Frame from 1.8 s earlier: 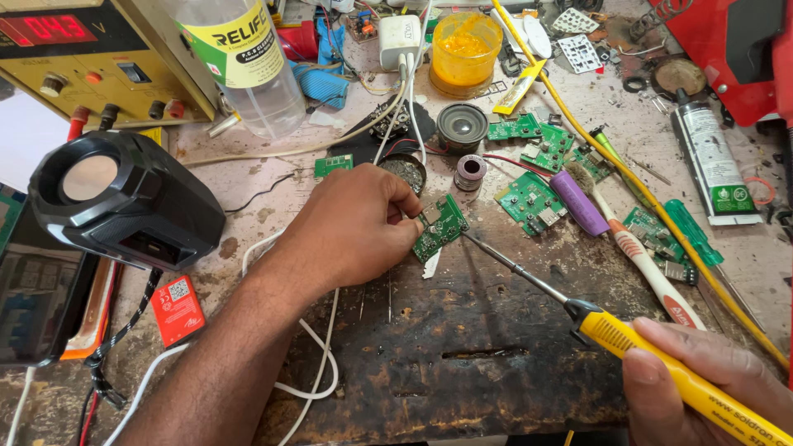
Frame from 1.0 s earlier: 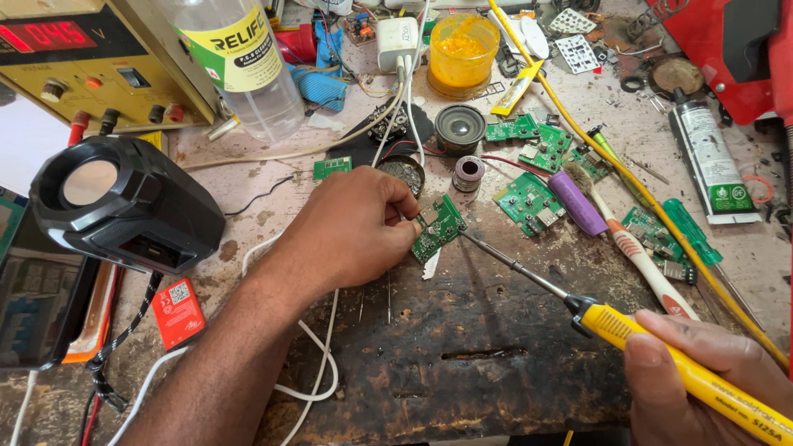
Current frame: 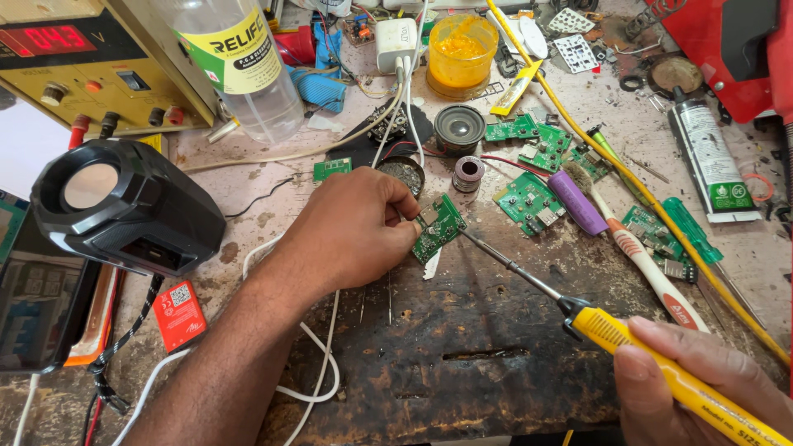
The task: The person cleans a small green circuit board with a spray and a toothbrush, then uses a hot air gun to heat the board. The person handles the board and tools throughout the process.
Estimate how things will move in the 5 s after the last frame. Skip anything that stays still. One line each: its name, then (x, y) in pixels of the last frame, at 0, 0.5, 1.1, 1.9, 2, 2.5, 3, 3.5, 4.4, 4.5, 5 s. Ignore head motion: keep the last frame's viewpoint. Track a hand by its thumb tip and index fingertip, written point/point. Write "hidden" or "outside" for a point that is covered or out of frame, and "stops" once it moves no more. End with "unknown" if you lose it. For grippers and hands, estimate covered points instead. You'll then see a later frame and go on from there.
small green circuit board: (440, 228) (440, 229) (438, 230) (359, 158) (370, 152) (370, 150) (382, 174) (442, 246) (463, 254) stops
yellow soldering iron: (603, 331) (599, 336) (660, 330) (573, 261) (546, 242) (545, 231) (549, 244) (672, 321) (630, 376) (632, 377) (648, 377)
left hand: (407, 228)/(407, 215) (408, 229)/(407, 215) (409, 228)/(408, 215) (333, 145)/(332, 127) (338, 151)/(335, 139) (337, 150)/(335, 137) (350, 170)/(348, 166) (422, 239)/(412, 241) (440, 255)/(433, 253) stops
right hand: (635, 345)/(646, 334) (622, 342)/(641, 333) (724, 367)/(720, 352) (583, 264)/(602, 246) (547, 235)/(561, 218) (544, 225)/(558, 211) (551, 235)/(564, 222) (713, 316)/(714, 306) (678, 393)/(674, 370) (668, 406)/(669, 380) (695, 396)/(680, 367)

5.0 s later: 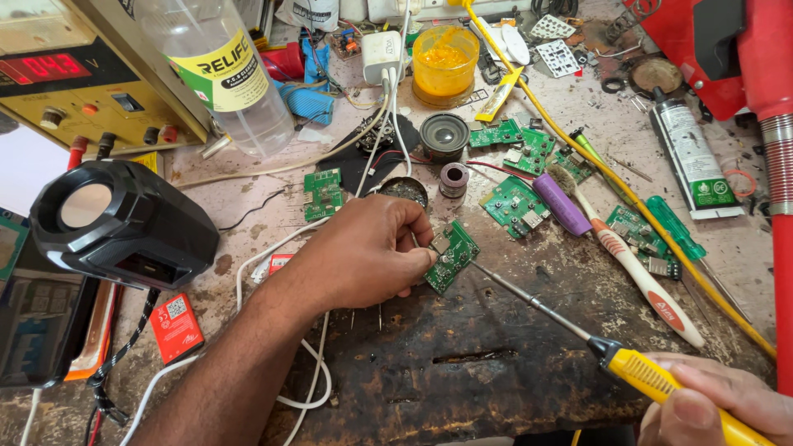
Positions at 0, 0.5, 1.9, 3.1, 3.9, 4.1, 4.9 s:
small green circuit board: (451, 256) (452, 258) (453, 258) (453, 259) (452, 258) (451, 260) (469, 259)
yellow soldering iron: (642, 373) (631, 370) (631, 370) (639, 376) (626, 372) (624, 374) outside
left hand: (428, 259)/(420, 257) (427, 260)/(420, 260) (427, 261)/(420, 261) (425, 260)/(418, 261) (427, 260)/(418, 261) (424, 260)/(417, 262) (447, 246)/(438, 245)
right hand: (688, 390)/(673, 362) (673, 393)/(658, 363) (667, 394)/(663, 376) (686, 386)/(666, 361) (667, 384)/(653, 365) (671, 380)/(657, 361) outside

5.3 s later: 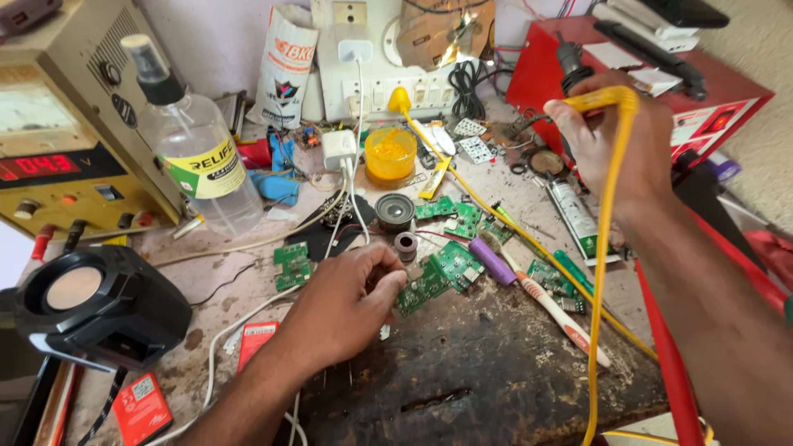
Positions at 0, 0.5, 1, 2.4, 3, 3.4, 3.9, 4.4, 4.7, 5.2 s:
small green circuit board: (421, 285) (424, 278) (473, 289) (416, 267) (361, 234) (259, 167) (226, 149) (235, 152) (250, 152) (243, 146)
yellow soldering iron: (580, 103) (552, 116) stops
small clear bottle cap: (144, 57) (144, 57) (144, 57) (144, 57) (144, 57) (144, 57) (155, 58) (157, 34) (177, 55) hidden
left hand: (401, 277)/(395, 281) (406, 282)/(399, 279) (447, 315)/(467, 247) (416, 323)/(413, 215) (382, 275)/(348, 197) (298, 194)/(213, 143) (260, 183)/(193, 120) (264, 185)/(204, 124) (276, 188)/(218, 123) (273, 187)/(212, 122)
right hand: (549, 114)/(575, 103) (589, 278)/(595, 256) (468, 343)/(495, 254) (435, 317)/(443, 233) (410, 258)/(434, 157) (115, 79)/outside (107, 75)/(118, 38) (106, 73)/(113, 40) (137, 88)/(153, 58) (202, 70)/(186, 46)

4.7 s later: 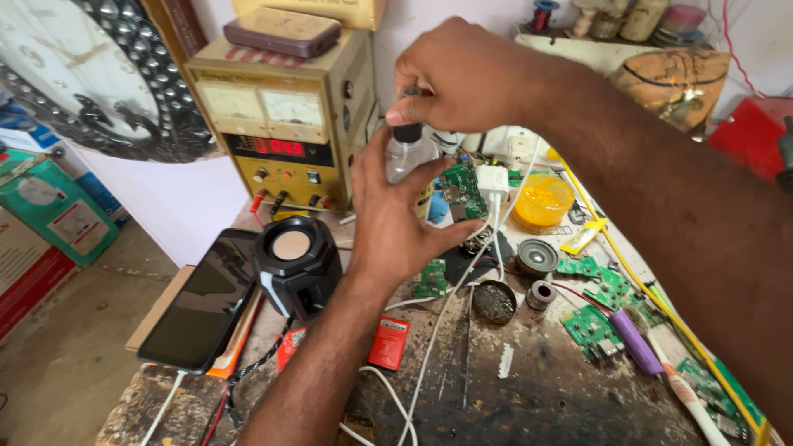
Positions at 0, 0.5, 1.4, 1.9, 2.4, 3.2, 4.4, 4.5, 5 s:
small green circuit board: (462, 193) (458, 188) (399, 153) (463, 199) (475, 212) (474, 211) (474, 219) (468, 232) (414, 175)
clear spray bottle with yellow-green label: (411, 165) (411, 165) (426, 177) (551, 323) (573, 352) (569, 360) (560, 323) (563, 297) (425, 191)
left hand: (471, 228)/(447, 165) (470, 227)/(442, 163) (430, 181)/(360, 108) (474, 240)/(443, 161) (482, 256)/(462, 169) (488, 255)/(458, 170) (485, 267)/(460, 183) (485, 265)/(451, 194) (421, 216)/(419, 162)
right hand: (400, 126)/(415, 105) (445, 120)/(437, 98) (398, 141)/(451, 56) (510, 292)/(553, 181) (518, 311)/(556, 214) (506, 322)/(532, 223) (506, 281)/(535, 178) (514, 241)/(562, 132) (395, 146)/(445, 70)

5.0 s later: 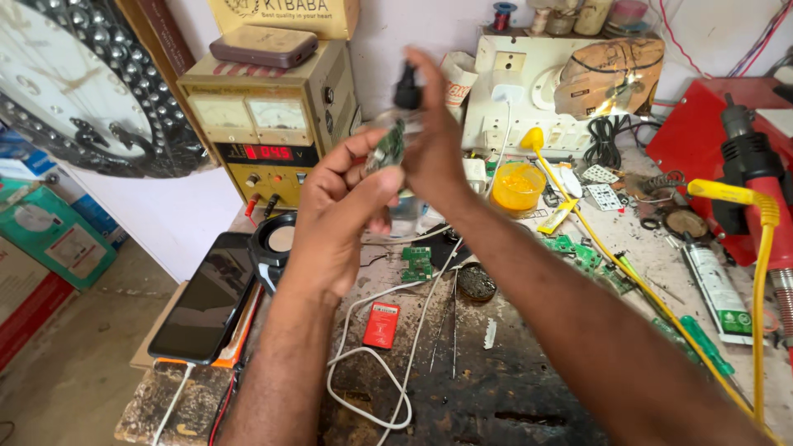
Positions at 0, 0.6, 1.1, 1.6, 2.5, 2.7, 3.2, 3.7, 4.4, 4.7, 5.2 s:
small green circuit board: (387, 151) (546, 291) (575, 362) (570, 368) (568, 371) (570, 369) (572, 374) (567, 368) (560, 371) (559, 375) (558, 379)
clear spray bottle with yellow-green label: (404, 176) (379, 184) stops
white and orange toothbrush: hidden hidden (672, 368) outside outside (597, 411) outside (611, 413) (636, 437) outside (647, 445)
left hand: (394, 184)/(392, 141) (549, 344)/(543, 262) (593, 409)/(564, 331) (587, 420)/(565, 339) (582, 409)/(562, 347) (580, 406)/(561, 345) (580, 408)/(560, 345) (580, 406)/(560, 343) (561, 409)/(558, 341) (550, 409)/(565, 346) (547, 414)/(567, 352)
right hand: (372, 133)/(412, 60) (581, 272)/(593, 262) (690, 397)/(693, 355) outside outside/(626, 440) outside/(614, 426) outside/(621, 421) outside/(626, 418) outside/(645, 439) outside/(659, 437) outside/(648, 437)

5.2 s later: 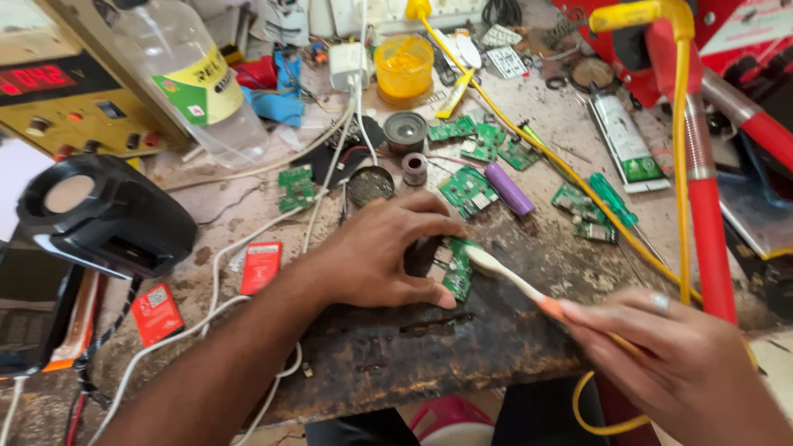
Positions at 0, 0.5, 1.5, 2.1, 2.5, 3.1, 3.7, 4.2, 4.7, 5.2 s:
small green circuit board: (452, 268) (450, 267) (450, 265) (450, 269) (450, 270) (451, 268) (450, 270) (448, 263) (447, 215) (430, 196)
white and orange toothbrush: (553, 307) (539, 321) (540, 350) (543, 361) (549, 326) (546, 328) (555, 341) (522, 331) (512, 284) (489, 267)
left hand: (444, 309)/(460, 234) (442, 309)/(454, 234) (445, 309)/(452, 234) (443, 314)/(450, 236) (440, 316)/(450, 238) (441, 315)/(451, 237) (441, 314)/(449, 237) (442, 317)/(449, 238) (463, 261)/(438, 177) (444, 236)/(414, 153)
right hand: (572, 341)/(553, 299) (564, 341)/(541, 297) (557, 371)/(544, 325) (556, 387)/(544, 339) (572, 365)/(548, 322) (577, 370)/(556, 326) (572, 380)/(552, 338) (547, 362)/(527, 320) (540, 331)/(545, 306) (497, 282)/(504, 254)

